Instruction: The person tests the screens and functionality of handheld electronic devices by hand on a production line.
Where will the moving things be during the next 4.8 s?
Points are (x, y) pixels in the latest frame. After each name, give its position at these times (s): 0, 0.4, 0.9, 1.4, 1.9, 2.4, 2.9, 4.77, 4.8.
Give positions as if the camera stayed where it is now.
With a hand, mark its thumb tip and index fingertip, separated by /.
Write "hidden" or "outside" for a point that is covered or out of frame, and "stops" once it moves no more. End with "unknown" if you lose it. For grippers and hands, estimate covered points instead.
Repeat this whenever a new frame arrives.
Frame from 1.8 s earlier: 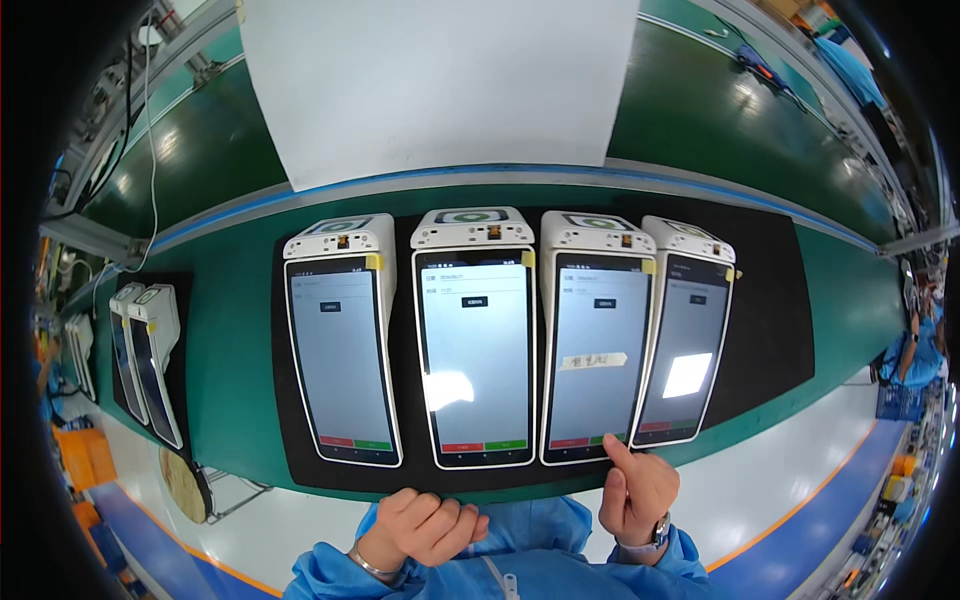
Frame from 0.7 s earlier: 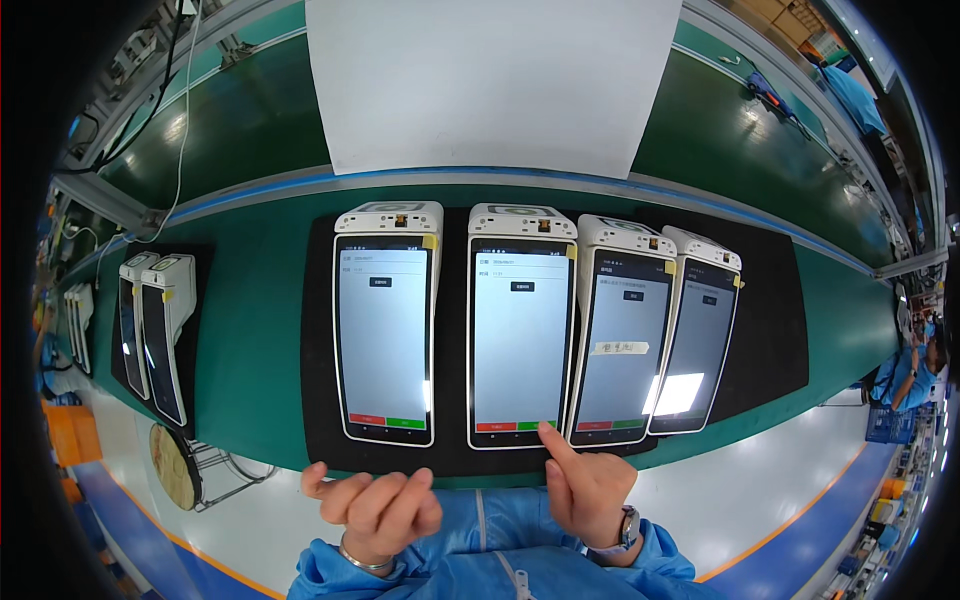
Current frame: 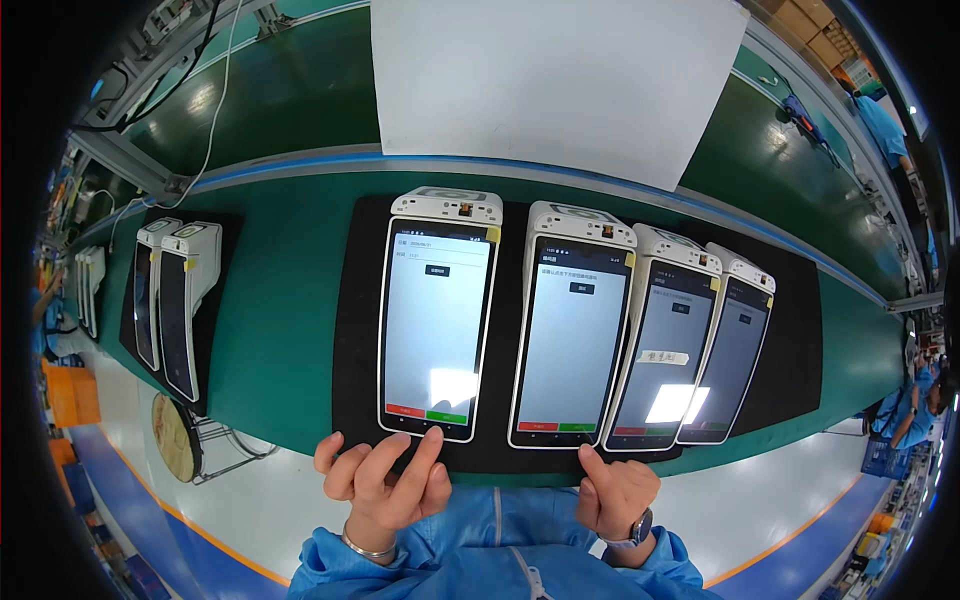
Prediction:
black foam mat: (578, 337) (578, 337) (578, 337) (578, 337) (578, 337) (578, 337) (578, 337) (683, 321) (689, 321)
white handheld terminal: (438, 315) (438, 315) (438, 315) (438, 315) (438, 315) (438, 315) (438, 315) (658, 294) (667, 297)
white handheld terminal: (573, 327) (573, 327) (573, 327) (573, 327) (573, 327) (573, 327) (573, 327) (707, 324) (714, 326)
white handheld terminal with tape label: (663, 342) (663, 342) (663, 342) (663, 342) (663, 342) (663, 342) (663, 342) (744, 342) (747, 343)
white handheld terminal: (729, 348) (729, 348) (729, 348) (729, 348) (729, 348) (729, 348) (729, 348) (774, 359) (777, 357)
left hand: (436, 466)/(433, 437) (442, 453)/(441, 425) (433, 459)/(438, 432) (411, 463)/(410, 429) (415, 456)/(413, 426) (450, 447)/(449, 420) (326, 341)/(317, 309) (357, 228)/(359, 232) (353, 229)/(355, 232)
right hand: (583, 471)/(581, 443) (587, 468)/(585, 440) (586, 474)/(586, 445) (710, 457)/(717, 431) (653, 454)/(657, 427) (585, 463)/(590, 427) (586, 478)/(586, 447) (587, 286)/(595, 277) (605, 292)/(613, 284)

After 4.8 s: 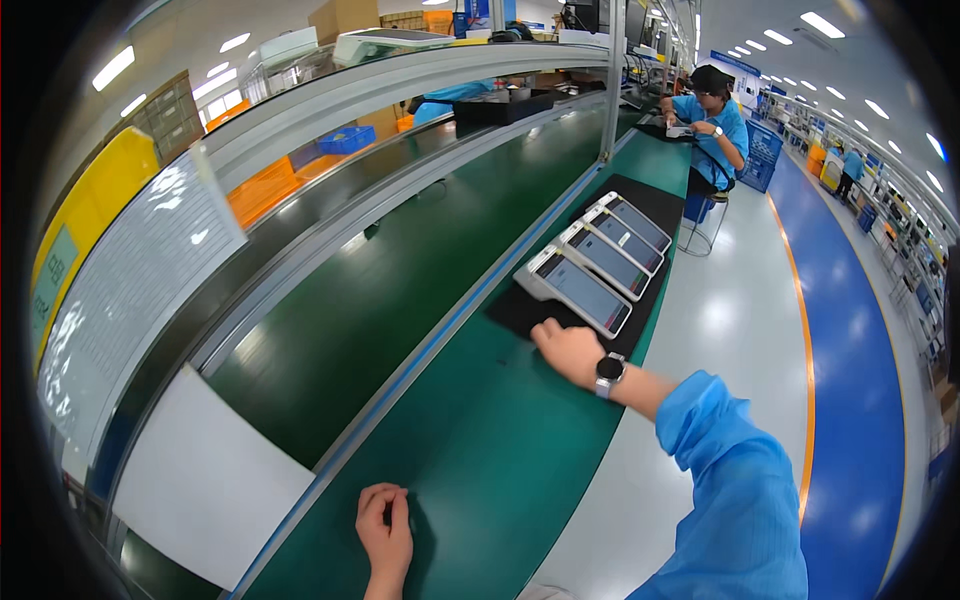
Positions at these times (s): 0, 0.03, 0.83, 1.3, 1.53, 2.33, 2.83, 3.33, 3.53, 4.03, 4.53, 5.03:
black foam mat: (597, 270) (599, 270) (620, 218) (663, 156) stops
white handheld terminal: (573, 291) (576, 289) (606, 226) (623, 219) hidden hidden hidden hidden hidden hidden hidden hidden
white handheld terminal: (603, 259) (606, 258) (615, 215) (632, 208) hidden hidden hidden hidden hidden hidden hidden hidden
white handheld terminal with tape label: (621, 238) (622, 239) (623, 205) (638, 198) hidden hidden hidden hidden hidden hidden hidden hidden
white handheld terminal: (636, 222) (636, 222) (630, 197) (645, 190) hidden hidden hidden hidden hidden hidden hidden hidden
black foam mat: outside outside outside outside outside outside outside (558, 435) (581, 395) (592, 376) stops
white handheld terminal: outside outside outside outside outside outside outside (563, 420) (582, 379) (591, 369) (542, 226) (512, 240)
white handheld terminal: outside outside outside outside outside outside outside (584, 362) (605, 331) (607, 331) (567, 206) (558, 205)
left hand: (399, 494)/(403, 496) (396, 500)/(400, 501) (427, 489)/(428, 487) (450, 463)/(449, 462) (497, 405)/(496, 403) outside outside (569, 565)/(567, 558) (523, 458)/(514, 442) (503, 379)/(483, 368) (482, 206)/(402, 181) (434, 204)/(374, 184)
right hand: (546, 347)/(542, 338) (555, 339)/(551, 330) (600, 249)/(608, 245) (606, 260)/(611, 255) (574, 287)/(570, 275) outside outside/(393, 592) (589, 335)/(602, 325) (608, 309)/(620, 315) (584, 277)/(550, 300) (593, 140)/(521, 142) unknown

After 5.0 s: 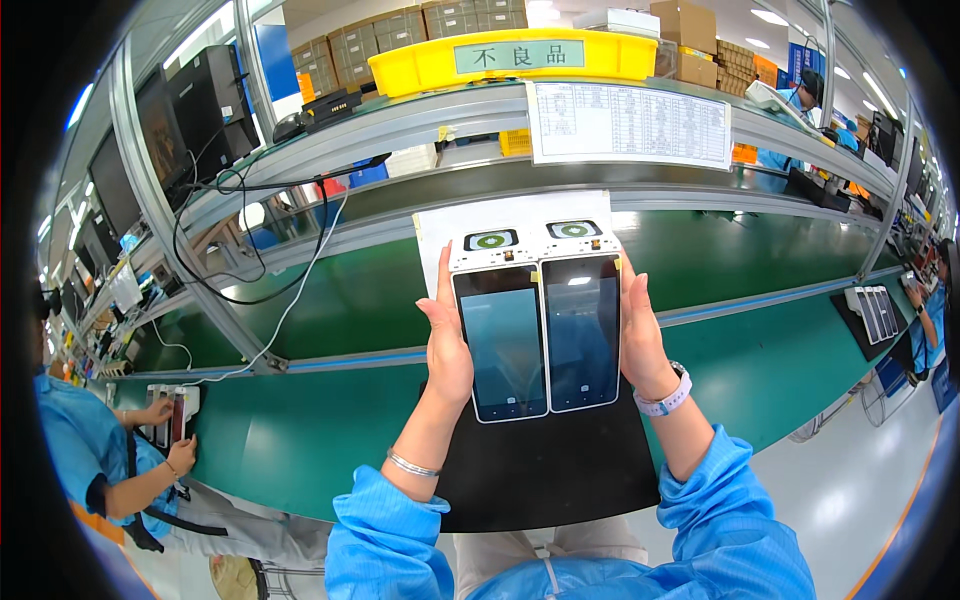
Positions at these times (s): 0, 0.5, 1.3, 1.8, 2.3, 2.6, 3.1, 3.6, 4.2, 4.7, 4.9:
white handheld terminal: (501, 330) (502, 327) (501, 324) (506, 352) (516, 446) (513, 436) (517, 440) (533, 486) stops
white handheld terminal: (584, 323) (582, 316) (582, 331) (582, 341) (574, 435) (573, 432) (575, 434) (591, 476) stops
large white board: (513, 217) (513, 217) (513, 217) (513, 217) (513, 217) (513, 217) (513, 217) (513, 217) (513, 217) (510, 275) (525, 331)
left hand: (415, 298)/(450, 244) (414, 296)/(449, 241) (409, 291)/(448, 239) (426, 318)/(458, 268) (462, 399)/(485, 384) (514, 486)/(486, 437) (524, 493)/(484, 442) (430, 484)/(399, 460) (447, 461)/(419, 442) (440, 323)/(425, 308) (415, 359)/(419, 347)

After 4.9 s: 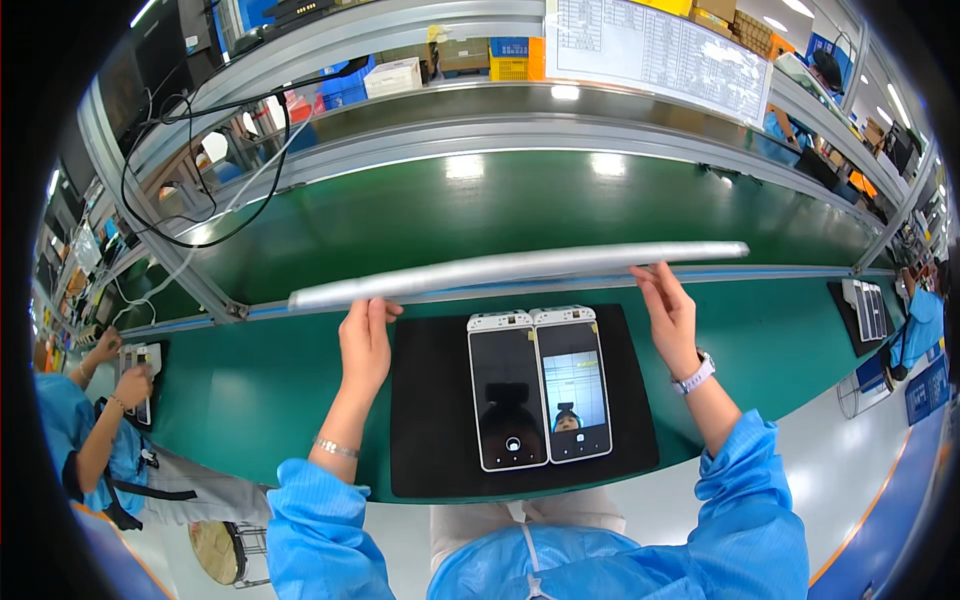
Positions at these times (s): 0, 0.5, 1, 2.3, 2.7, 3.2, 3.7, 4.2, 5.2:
large white board: (518, 270) (536, 369) (526, 373) (526, 373) (521, 375) (516, 377) (512, 370) (508, 364) (495, 343)
left hand: (382, 297)/(388, 284) (416, 358)/(407, 331) (411, 355)/(408, 332) (407, 346)/(404, 328) (408, 352)/(401, 326) (395, 340)/(392, 321) (391, 337)/(390, 319) (392, 336)/(389, 313) (383, 328)/(387, 309)
right hand: (645, 287)/(647, 254) (665, 337)/(663, 300) (543, 485)/(526, 457) (605, 465)/(599, 439) (597, 463)/(590, 437) (609, 464)/(603, 438) (609, 464)/(601, 439) (610, 461)/(602, 437) (563, 476)/(550, 448)

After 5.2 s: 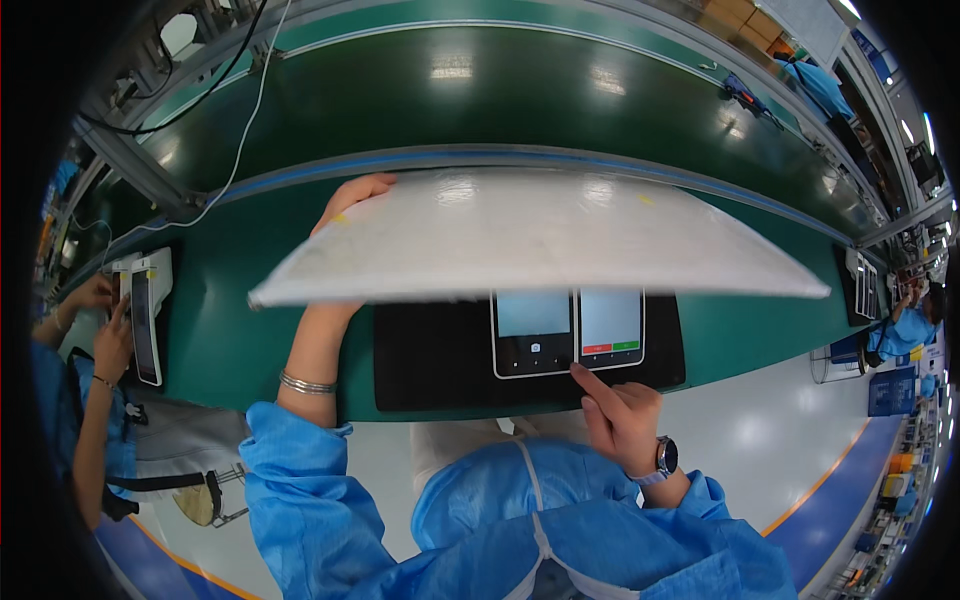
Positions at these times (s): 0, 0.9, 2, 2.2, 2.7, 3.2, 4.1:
white handheld terminal: (533, 327) (533, 327) (533, 327) (533, 327) (533, 327) (521, 266) (462, 227)
white handheld terminal: (610, 322) (610, 322) (610, 322) (610, 322) (610, 322) (607, 280) (650, 245)
large white board: (533, 237) (533, 70) (549, 69) stops
left hand: (388, 213)/(393, 190) (409, 77)/(416, 103) (527, 379)/(463, 314) (533, 373)/(473, 312) (558, 390)/(482, 316) (543, 372)/(454, 280) (450, 325)/(432, 285)
right hand: (587, 395)/(578, 363) (612, 402)/(605, 380) (636, 379)/(629, 354) (642, 375)/(639, 348) (636, 380)/(655, 337) (570, 386)/(655, 302) (665, 333)/(686, 287)

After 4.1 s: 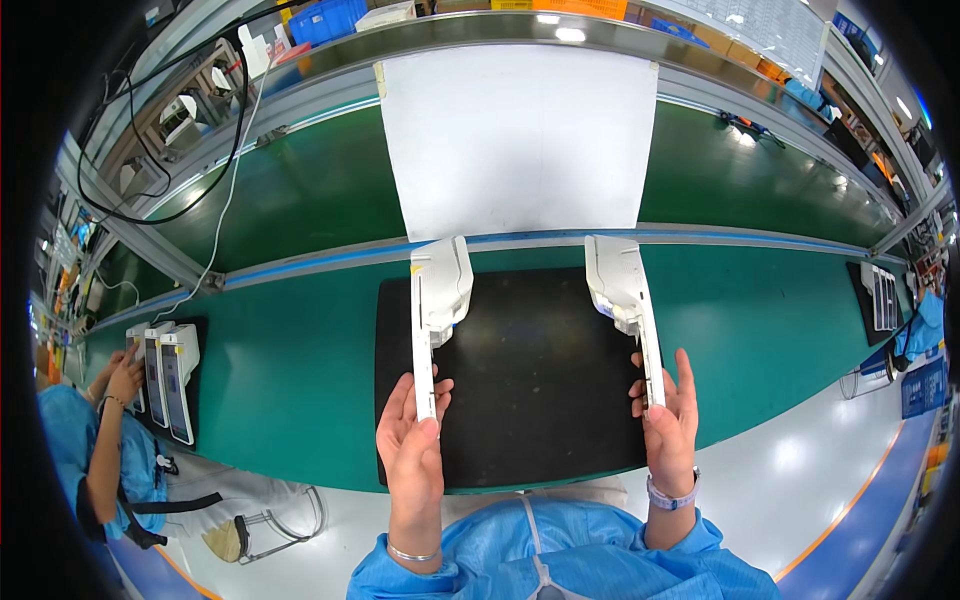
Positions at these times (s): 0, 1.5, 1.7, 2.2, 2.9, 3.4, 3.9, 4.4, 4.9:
white handheld terminal: (435, 327) (398, 338) (399, 339) (398, 340) (397, 337) (392, 339) (373, 354) (357, 367) (350, 368)
white handheld terminal: (630, 318) (644, 322) (646, 321) (646, 322) (629, 319) (626, 322) (661, 321) (674, 325) (681, 328)
left hand: (430, 415)/(421, 370) (379, 417)/(397, 361) (381, 415)/(399, 362) (381, 417)/(399, 361) (391, 427)/(402, 363) (399, 441)/(391, 362) (415, 484)/(376, 372) (404, 496)/(360, 387) (409, 497)/(355, 387)
right hand: (646, 405)/(678, 348) (688, 384)/(676, 341) (703, 382)/(668, 341) (702, 381)/(668, 341) (658, 401)/(681, 347) (646, 408)/(681, 348) (679, 419)/(687, 346) (702, 425)/(685, 345) (707, 428)/(694, 342)

